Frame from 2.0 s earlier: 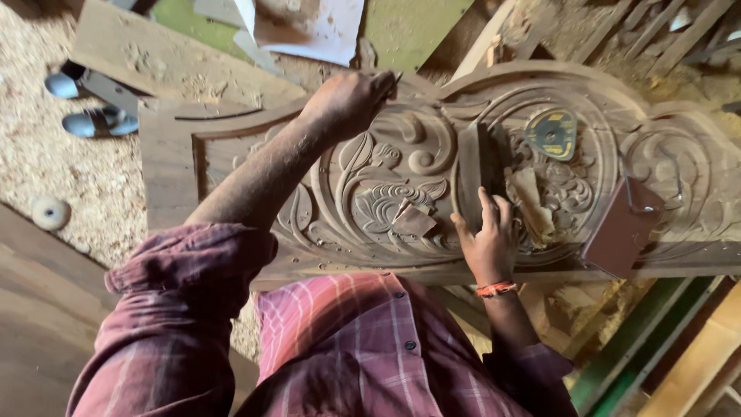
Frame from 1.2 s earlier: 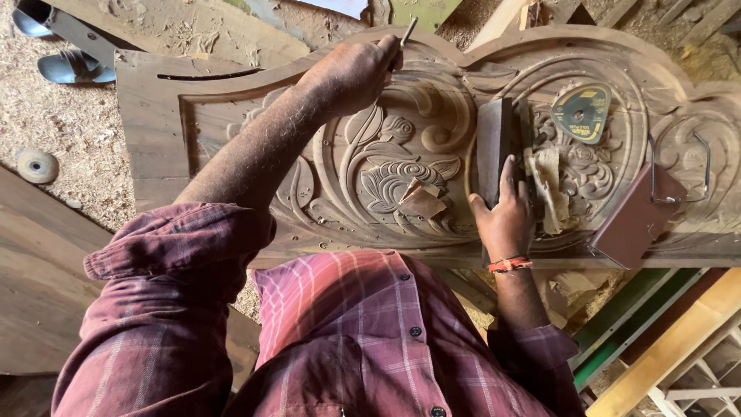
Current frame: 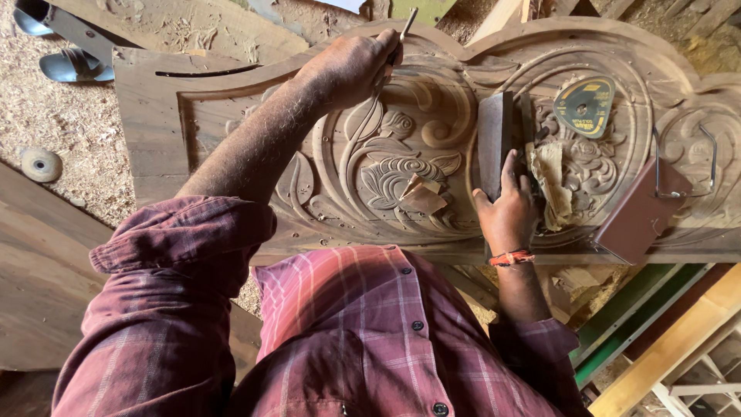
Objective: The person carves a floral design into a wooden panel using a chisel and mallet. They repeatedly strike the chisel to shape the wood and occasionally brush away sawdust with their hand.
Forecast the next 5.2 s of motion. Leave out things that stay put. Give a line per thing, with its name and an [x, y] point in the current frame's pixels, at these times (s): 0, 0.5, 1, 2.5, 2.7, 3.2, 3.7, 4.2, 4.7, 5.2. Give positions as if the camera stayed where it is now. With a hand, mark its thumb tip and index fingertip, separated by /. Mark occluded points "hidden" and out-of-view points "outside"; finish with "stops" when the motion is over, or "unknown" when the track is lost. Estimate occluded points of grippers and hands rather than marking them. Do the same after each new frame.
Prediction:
thin metal chisel: [387, 64] [388, 63] [398, 65] [408, 72] stops
dark wooden stick mallet: [496, 156] [497, 72] [514, 54] [468, 68] [525, 62] [487, 70] [481, 74] [528, 65] [465, 79] [481, 76]
left hand: [392, 69]/[390, 55] [386, 72]/[388, 55] [394, 62]/[394, 61] [400, 70]/[404, 66] [400, 71]/[402, 68] [399, 71]/[403, 71] [401, 72]/[400, 72] [400, 70]/[401, 67] [398, 75]/[399, 72] [395, 75]/[397, 73]
right hand: [477, 195]/[516, 151] [482, 136]/[504, 82] [480, 96]/[519, 69] [460, 125]/[486, 79] [490, 114]/[520, 81] [466, 124]/[489, 94] [464, 133]/[499, 92] [489, 123]/[529, 95] [456, 142]/[489, 93] [461, 134]/[495, 91]

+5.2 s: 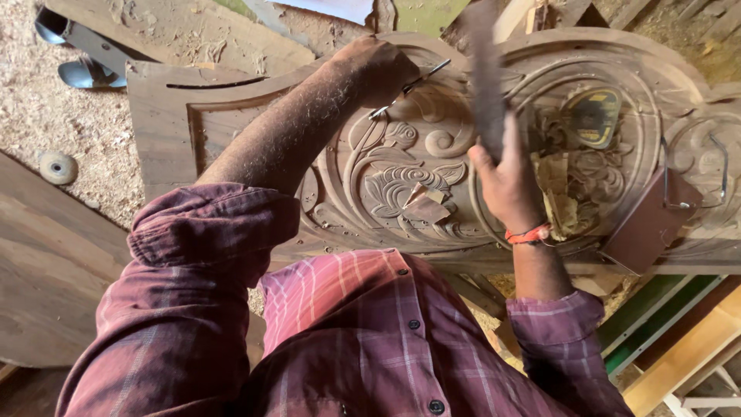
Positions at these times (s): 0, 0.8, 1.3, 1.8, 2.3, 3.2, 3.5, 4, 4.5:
thin metal chisel: [411, 87] [418, 83] [404, 89] [405, 89] [401, 90] [397, 92] [398, 87] [392, 90] [391, 82]
dark wooden stick mallet: [487, 88] [523, 67] [517, 78] [463, 97] [513, 82] [492, 85] [519, 82] [454, 86] [487, 73]
left hand: [402, 85]/[403, 84] [404, 85]/[409, 85] [397, 91]/[398, 88] [394, 89]/[400, 89] [394, 89]/[396, 88] [384, 89]/[391, 85] [385, 84]/[384, 84] [379, 86]/[384, 86] [378, 86]/[380, 84]
right hand: [467, 146]/[502, 103] [488, 137]/[521, 100] [467, 144]/[516, 101] [457, 151]/[487, 111] [480, 141]/[511, 102] [469, 146]/[506, 98] [483, 132]/[508, 96] [470, 139]/[502, 84] [477, 131]/[495, 89]

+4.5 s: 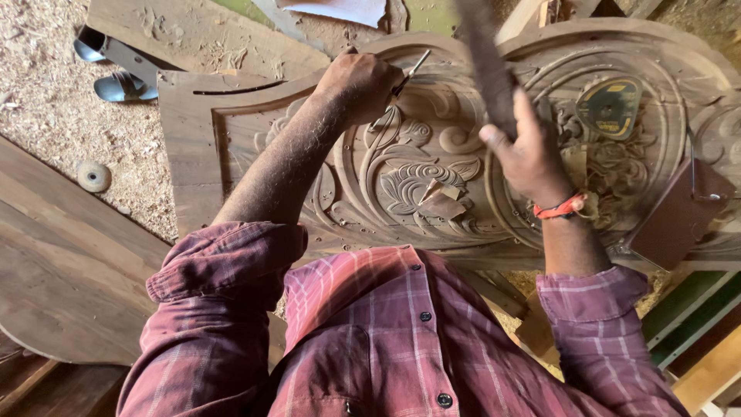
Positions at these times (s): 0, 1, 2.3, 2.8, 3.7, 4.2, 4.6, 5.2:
thin metal chisel: [401, 86] [392, 86] [380, 85] [375, 83] [368, 87] [366, 89] [363, 93] [360, 101]
dark wooden stick mallet: [491, 70] [453, 70] [476, 34] [421, 52] [434, 23] [426, 20] [397, 52] [385, 58]
left hand: [388, 90]/[391, 88] [382, 90]/[381, 90] [362, 91]/[366, 97] [363, 96]/[364, 97] [358, 98]/[359, 107] [357, 97]/[354, 108] [359, 93]/[354, 104] [354, 96]/[353, 113]
right hand: [483, 126]/[499, 85] [479, 119]/[492, 62] [471, 82]/[489, 12] [466, 94]/[470, 21] [462, 73]/outside [455, 75]/[444, 7] [450, 80]/[429, 8] [446, 91]/[415, 24]

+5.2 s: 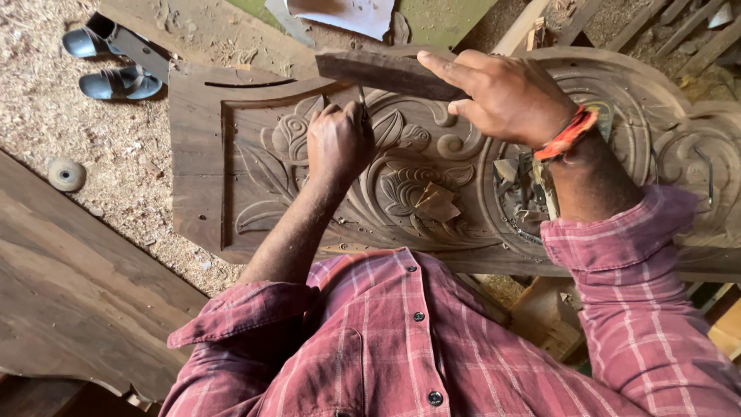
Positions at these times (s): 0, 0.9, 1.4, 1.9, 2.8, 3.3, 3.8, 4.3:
thin metal chisel: [365, 116] [355, 160] [304, 182] [307, 162] [326, 171] stops
dark wooden stick mallet: [399, 75] [471, 101] [502, 176] [529, 189] stops
small brown sandpaper piece: [437, 204] [437, 204] [437, 204] [440, 201] [403, 136] [402, 119] [411, 98] [428, 86]
left hand: [360, 110]/[356, 127] [377, 158]/[362, 150] [306, 191]/[303, 175] [311, 177]/[301, 152] [330, 189]/[324, 157] [330, 186]/[323, 160] [334, 196]/[323, 160] [329, 188]/[322, 160]
right hand: [449, 110]/[426, 47] [467, 139]/[477, 74] [476, 200]/[496, 174] [426, 205]/[448, 179] [395, 131]/[401, 136] [398, 116]/[409, 123] [396, 105]/[407, 112] [417, 84]/[429, 88]

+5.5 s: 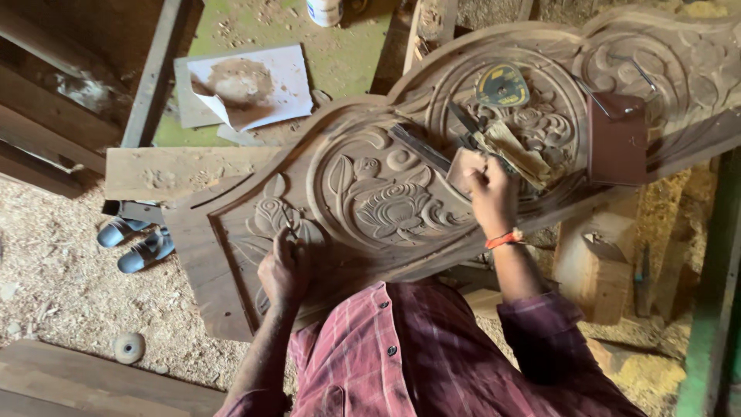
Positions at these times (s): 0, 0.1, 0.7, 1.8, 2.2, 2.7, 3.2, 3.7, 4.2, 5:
thin metal chisel: [289, 236] [291, 233] [301, 240] [302, 169] [306, 168] [306, 171] [310, 242] [333, 245] [363, 264] [346, 223]
dark wooden stick mallet: [438, 159] [438, 159] [438, 159] [438, 159] [415, 165] [342, 184] [412, 183] [435, 179] [443, 193] [366, 240]
small brown sandpaper piece: [467, 169] [476, 167] [437, 178] [401, 209] stops
left hand: [301, 244]/[287, 228] [302, 243]/[288, 228] [310, 244]/[302, 231] [315, 180]/[307, 177] [319, 179]/[304, 172] [318, 179]/[306, 175] [315, 235]/[311, 241] [346, 240]/[335, 236] [361, 261]/[372, 249] [342, 238]/[360, 223]
right hand: [465, 169]/[472, 166] [475, 170]/[481, 165] [442, 178]/[442, 172] [457, 200]/[464, 168] [450, 191]/[460, 175] [409, 201]/[411, 161] [442, 214]/[446, 206] [448, 211]/[448, 202] [458, 211]/[447, 209] [429, 268]/[424, 233]

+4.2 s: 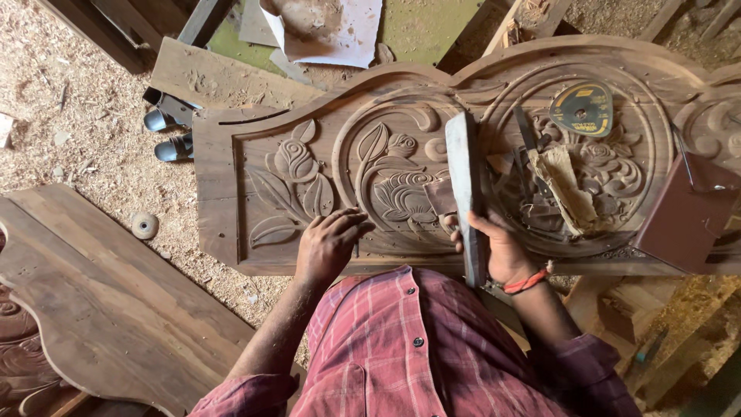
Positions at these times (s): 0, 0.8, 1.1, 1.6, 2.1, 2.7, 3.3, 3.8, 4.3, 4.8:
thin metal chisel: [357, 235] [353, 187] [353, 194] [352, 194] [353, 193] stops
dark wooden stick mallet: [467, 197] [373, 227] [363, 231] [355, 231] [353, 229] [352, 232] [349, 231] [351, 222] [349, 239] [365, 223]
left hand: [355, 231]/[370, 223] [344, 202]/[368, 193] [346, 202]/[368, 195] [345, 199]/[371, 189] [345, 200]/[370, 190] [345, 199]/[372, 192] [348, 202]/[368, 182] stops
right hand: [472, 215]/[461, 209] [421, 263]/[429, 227] [424, 250]/[419, 221] [424, 248]/[412, 220] [425, 243]/[409, 220] [424, 235]/[410, 219] [417, 230]/[404, 214] [422, 230]/[408, 213] [418, 229]/[408, 217] [429, 212]/[426, 209]

